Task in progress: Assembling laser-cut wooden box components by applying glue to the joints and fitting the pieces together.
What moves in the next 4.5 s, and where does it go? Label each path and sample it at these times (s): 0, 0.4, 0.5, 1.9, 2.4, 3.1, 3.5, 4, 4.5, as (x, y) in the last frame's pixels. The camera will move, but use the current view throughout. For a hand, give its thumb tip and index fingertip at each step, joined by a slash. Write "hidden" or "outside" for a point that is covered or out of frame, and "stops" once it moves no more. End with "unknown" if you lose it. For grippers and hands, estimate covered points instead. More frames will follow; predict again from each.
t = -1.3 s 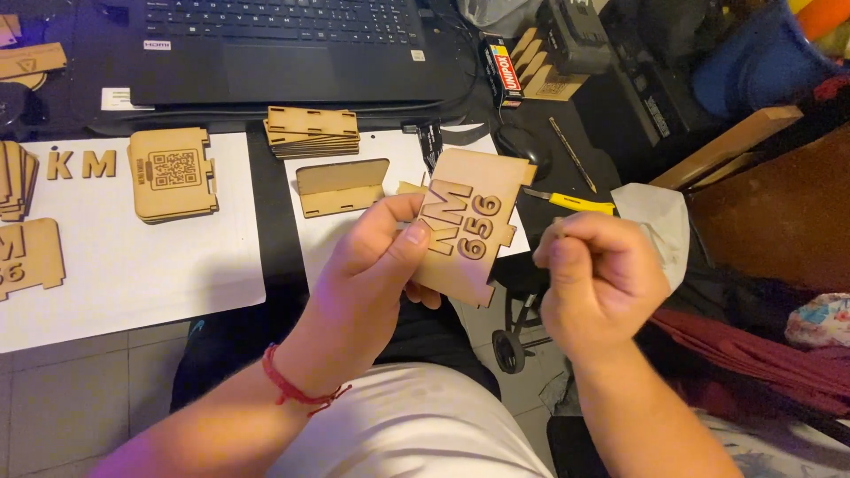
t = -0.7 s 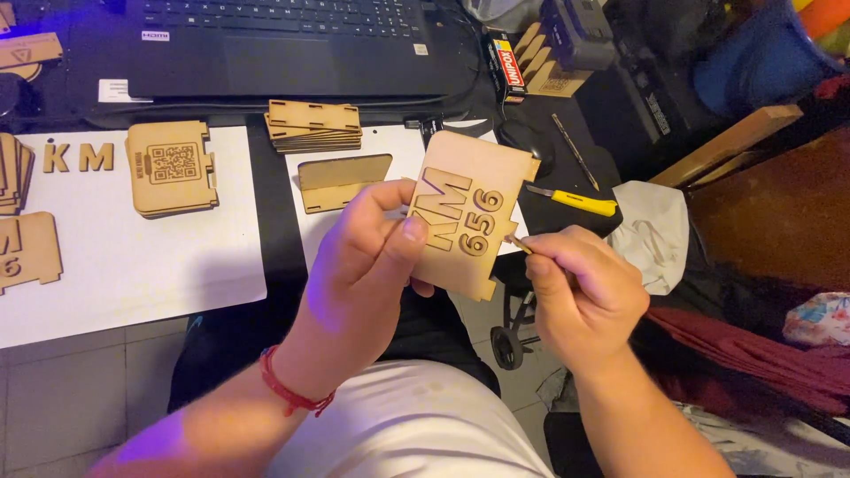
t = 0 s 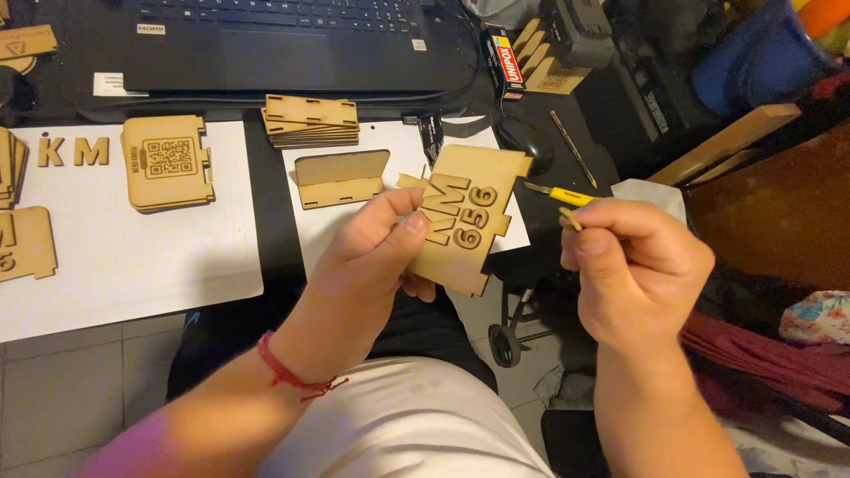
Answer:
wooden panel lettered KM 656: (465, 215) (467, 224) (470, 226) (421, 216) (289, 179) (337, 160) (358, 169) (346, 179) (345, 183)
small wooden glue applicator stick: (572, 219) (527, 213) (525, 209) (635, 155) (477, 187) (448, 195) (448, 195) hidden hidden
left hand: (420, 221)/(446, 208) (426, 225)/(454, 218) (426, 225)/(456, 221) (379, 219)/(415, 215) (236, 189)/(246, 161) (295, 152)/(319, 134) (330, 155)/(341, 130) (306, 175)/(320, 159) (308, 182)/(319, 164)
right hand: (586, 232)/(578, 221) (540, 223)/(544, 213) (532, 218)/(542, 210) (631, 172)/(634, 181) (488, 192)/(482, 188) (472, 164)/(467, 163) (405, 151)/(400, 142) (388, 165)/(389, 160) (386, 171)/(389, 163)

